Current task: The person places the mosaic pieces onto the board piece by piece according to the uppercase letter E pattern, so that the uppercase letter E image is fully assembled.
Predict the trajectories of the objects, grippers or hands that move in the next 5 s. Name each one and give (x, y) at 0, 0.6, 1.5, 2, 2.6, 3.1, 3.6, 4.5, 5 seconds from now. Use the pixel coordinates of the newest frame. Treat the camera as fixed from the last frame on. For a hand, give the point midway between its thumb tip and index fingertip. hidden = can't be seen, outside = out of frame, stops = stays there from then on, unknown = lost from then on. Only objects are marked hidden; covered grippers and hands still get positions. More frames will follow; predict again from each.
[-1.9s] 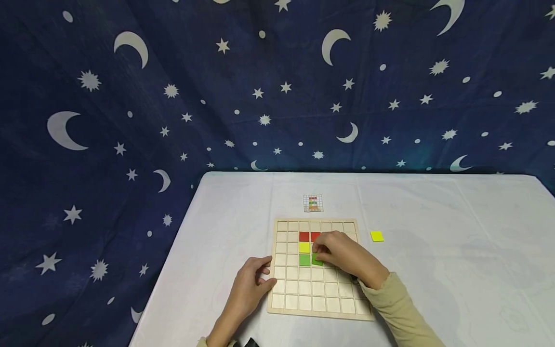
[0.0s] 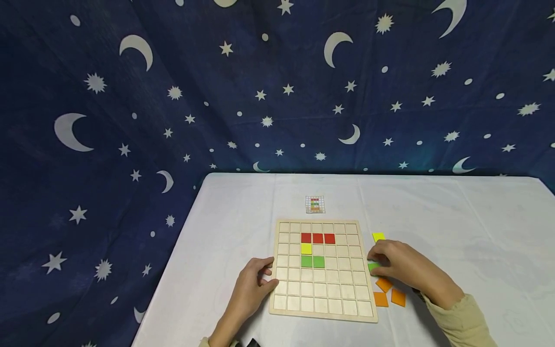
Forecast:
green square tile: (374, 268) (375, 269) (347, 259) (332, 260) stops
right hand: (373, 271) (377, 273) (350, 262) (335, 262) (331, 262) (343, 254) (365, 249) (378, 242) (380, 244)

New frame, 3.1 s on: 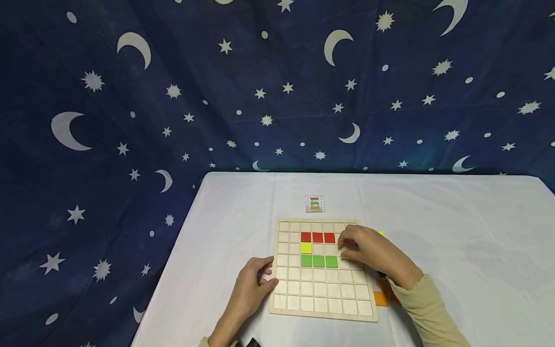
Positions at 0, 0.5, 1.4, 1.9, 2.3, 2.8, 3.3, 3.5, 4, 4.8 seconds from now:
yellow square tile: (382, 234) (380, 235) (378, 237) (379, 236) (375, 239) (352, 248) (330, 256) (322, 260) (309, 268) (306, 274)
right hand: (343, 254) (365, 248) (378, 241) (380, 243) (378, 243) (356, 249) (331, 259) (324, 264) (312, 272) (307, 275)

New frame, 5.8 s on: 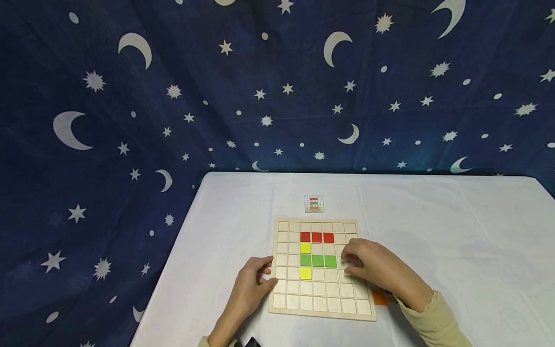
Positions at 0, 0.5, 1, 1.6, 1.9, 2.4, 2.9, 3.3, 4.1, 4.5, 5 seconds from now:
orange square tile: (383, 284) (383, 284) (383, 284) (382, 281) (382, 281) (372, 275) (335, 276) (321, 278) (305, 286) stops
right hand: (347, 270) (369, 277) (382, 285) (380, 285) (379, 285) (370, 279) (333, 280) (319, 282) (303, 288) (303, 290) (310, 287)

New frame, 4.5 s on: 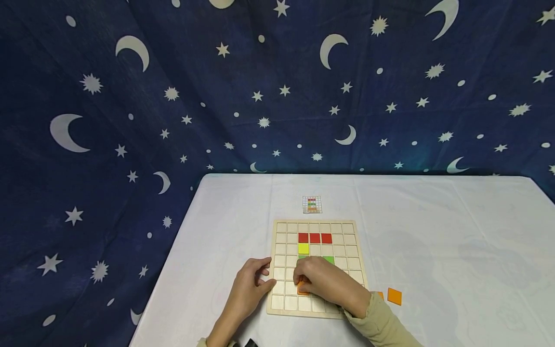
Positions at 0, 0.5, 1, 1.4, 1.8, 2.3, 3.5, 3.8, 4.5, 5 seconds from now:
orange square tile: (380, 295) (380, 295) (380, 295) (380, 295) (377, 298) (377, 296) (327, 286) (319, 288) stops
right hand: (301, 290) (308, 288) (337, 285) (358, 288) (375, 300) (381, 302) (329, 287) (320, 288) (325, 288) (355, 290)

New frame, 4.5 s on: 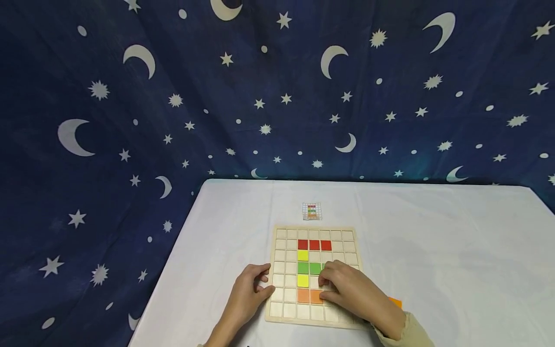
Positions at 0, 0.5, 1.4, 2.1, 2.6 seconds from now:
orange square tile: (396, 303) (396, 303) (395, 305) (379, 296) (349, 288)
right hand: (324, 295) (354, 297) (400, 313) (382, 300) (351, 293)

